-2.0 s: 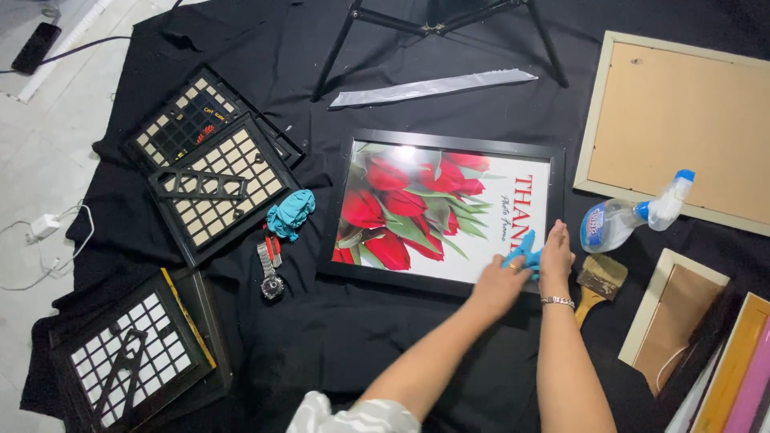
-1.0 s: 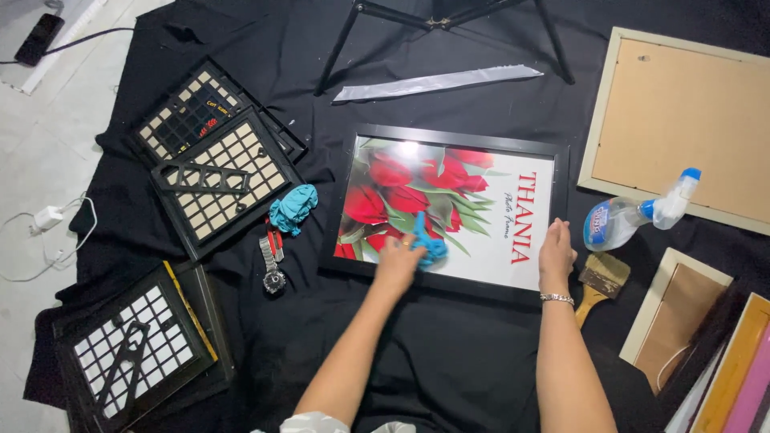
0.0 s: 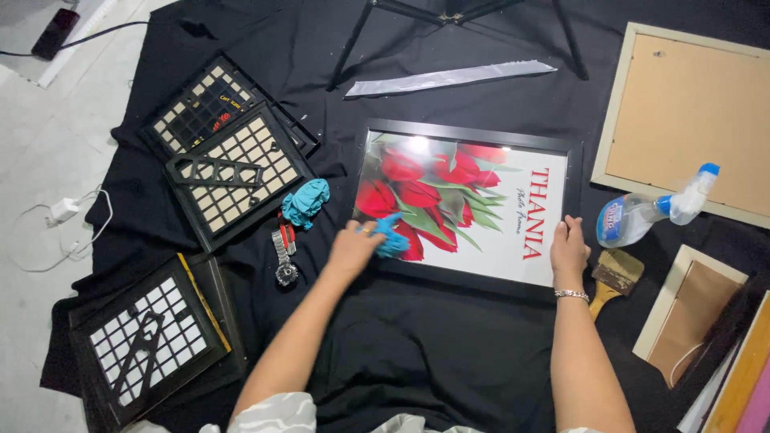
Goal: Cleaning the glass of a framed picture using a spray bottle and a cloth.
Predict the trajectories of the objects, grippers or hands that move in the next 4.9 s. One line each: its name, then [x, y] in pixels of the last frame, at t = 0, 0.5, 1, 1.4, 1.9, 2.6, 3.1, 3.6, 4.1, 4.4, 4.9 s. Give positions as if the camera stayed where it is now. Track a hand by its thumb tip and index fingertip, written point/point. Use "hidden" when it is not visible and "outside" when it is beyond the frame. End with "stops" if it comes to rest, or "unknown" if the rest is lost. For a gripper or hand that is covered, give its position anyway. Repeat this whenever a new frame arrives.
bright blue wiping cloth: [390, 236] [409, 259] [545, 282] [537, 284] [567, 223] [568, 158] [467, 131] [376, 119] [356, 177] [346, 229] [421, 232]
left hand: [372, 244]/[383, 241] [390, 267]/[403, 263] [531, 295]/[538, 295] [514, 296]/[526, 292] [558, 240]/[570, 232] [557, 166]/[562, 159] [458, 142]/[460, 134] [368, 133]/[369, 124] [349, 188]/[348, 183] [341, 243]/[340, 235] [421, 253]/[415, 241]
right hand: [563, 224]/[567, 217] [561, 225]/[566, 218] [591, 221]/[581, 214] [612, 218]/[586, 218] [598, 216]/[585, 214] [553, 229]/[572, 215] [556, 232]/[573, 215] [556, 232]/[573, 215] [552, 233]/[572, 215] [552, 236]/[573, 218] [601, 267]/[619, 275]

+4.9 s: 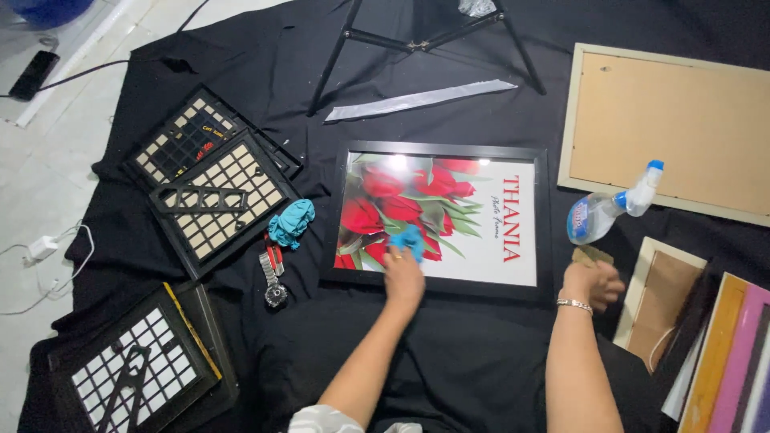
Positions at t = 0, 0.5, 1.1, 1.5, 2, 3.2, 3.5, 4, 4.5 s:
bright blue wiping cloth: [409, 241] [362, 213] [319, 208] stops
wooden paintbrush with red tip: [591, 259] [592, 275] [575, 264] [455, 244] [348, 251] [351, 216] [485, 207] [415, 172] [396, 179]
left hand: [411, 262]/[404, 251] [357, 238]/[358, 215] [329, 239]/[319, 220] [326, 234]/[324, 224] [324, 234]/[325, 226] [326, 231]/[328, 223] stops
right hand: [582, 262]/[599, 268] [568, 292]/[600, 307] [567, 275]/[567, 268] [464, 255]/[476, 254] [368, 251]/[372, 245] [373, 208]/[375, 205] [507, 195]/[510, 198] [423, 190]/[428, 191] [415, 170]/[419, 170]

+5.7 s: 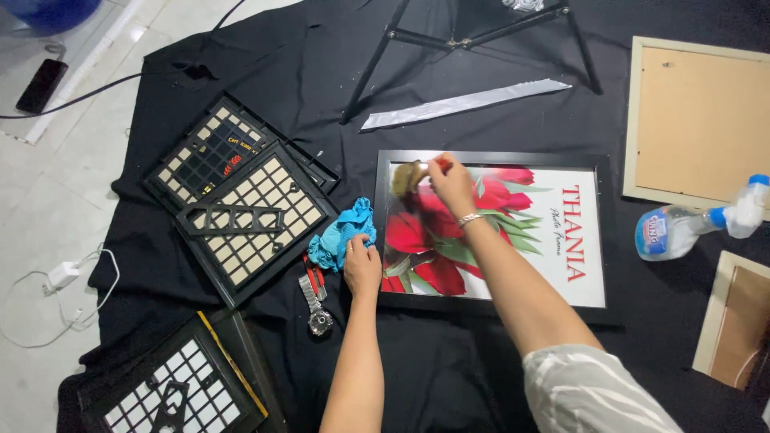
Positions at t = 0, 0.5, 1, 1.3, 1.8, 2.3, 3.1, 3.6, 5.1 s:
wooden paintbrush with red tip: [415, 173] [594, 177] [599, 172] [606, 230] [546, 273] [408, 265] [392, 171] [615, 171] [442, 244]
left hand: [372, 248]/[367, 239] [373, 248]/[368, 239] [372, 247]/[367, 237] [374, 249]/[368, 237] [359, 252]/[362, 248] [352, 265]/[354, 259] [358, 250]/[361, 247] [353, 249]/[360, 247] [351, 251]/[354, 249]
right hand: [432, 163]/[433, 165] [607, 159]/[610, 165] [600, 171]/[606, 177] [605, 230]/[613, 236] [540, 274]/[549, 277] [419, 258]/[419, 259] [400, 167]/[405, 163] [610, 168]/[615, 173] [439, 246]/[443, 243]

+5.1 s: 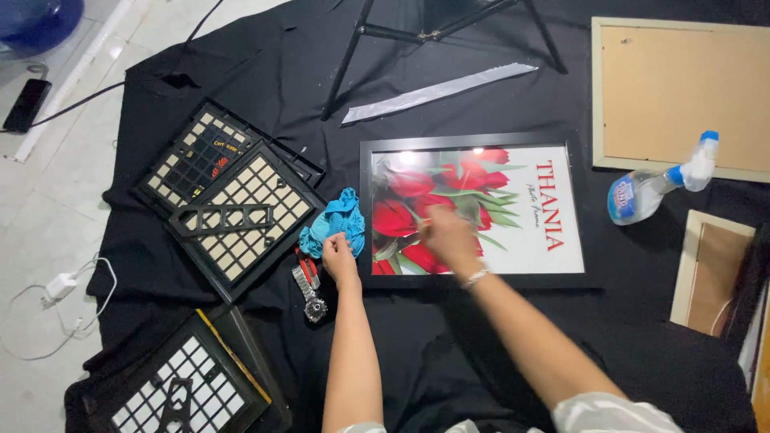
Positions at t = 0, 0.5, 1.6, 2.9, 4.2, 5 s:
wooden paintbrush with red tip: [428, 223] [505, 243] [570, 270] outside stops
clear spray bottle with blue nozzle: [654, 188] [654, 188] [654, 188] [656, 195] [617, 244] [648, 191]
left hand: [342, 238]/[345, 236] [335, 237]/[334, 235] [338, 242]/[339, 240] [353, 255]/[352, 250] [353, 253]/[356, 249] [357, 243]/[337, 243]
right hand: [426, 224]/[429, 221] [520, 224]/[522, 224] [543, 235]/[544, 236] [673, 163]/[701, 158] [599, 207]/[623, 203] [657, 180]/[678, 173]

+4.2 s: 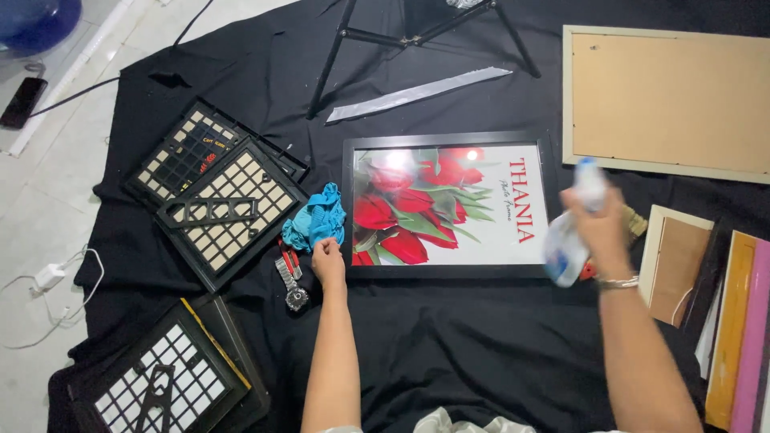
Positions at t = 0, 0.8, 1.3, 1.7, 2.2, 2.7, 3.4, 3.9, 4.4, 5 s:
bright blue wiping cloth: [325, 214] [326, 213] [331, 218] [351, 214] [354, 201] [518, 214] [377, 230] [482, 232] [517, 228] [399, 193]
clear spray bottle with blue nozzle: [574, 232] [608, 185] [608, 179] stops
left hand: [333, 245]/[336, 241] [338, 235]/[319, 236] [335, 231]/[330, 241] [383, 242]/[373, 228] [385, 222]/[377, 203] [535, 250]/[535, 227] [357, 252]/[363, 245] [484, 251]/[502, 238] [503, 247]/[511, 244] [415, 221]/[418, 202]
right hand: [558, 198]/[581, 195] [616, 174]/[635, 168] [578, 205]/[584, 197] [504, 244]/[503, 239] [511, 231]/[510, 229] [542, 218]/[537, 216] [548, 223]/[558, 220] [553, 219]/[555, 225] [553, 227]/[559, 222] [547, 222]/[559, 222]

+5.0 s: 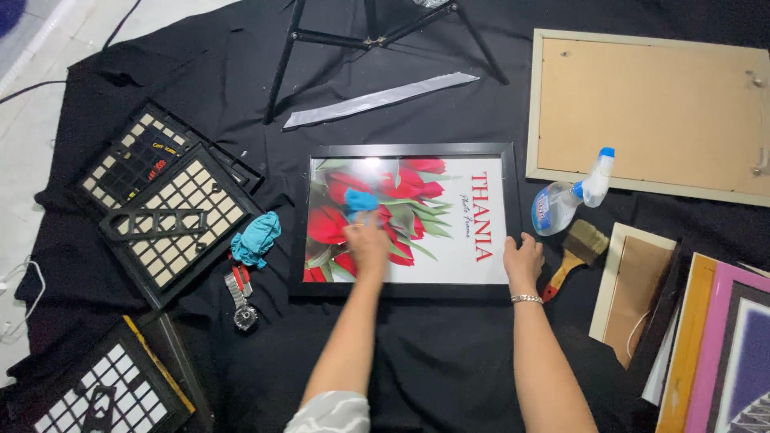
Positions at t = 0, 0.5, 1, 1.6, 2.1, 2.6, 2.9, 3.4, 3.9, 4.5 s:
bright blue wiping cloth: [361, 203] [484, 202] [336, 168] [478, 170] [326, 166] [443, 166] [490, 166] [474, 263] [480, 223] [445, 172]
left hand: [378, 232]/[380, 213] [476, 225]/[484, 220] [337, 196]/[332, 178] [466, 195]/[477, 182] [315, 180]/[318, 174] [438, 186]/[444, 175] [487, 199]/[493, 179] [478, 280]/[482, 278] [450, 228]/[466, 225] [417, 191]/[431, 181]

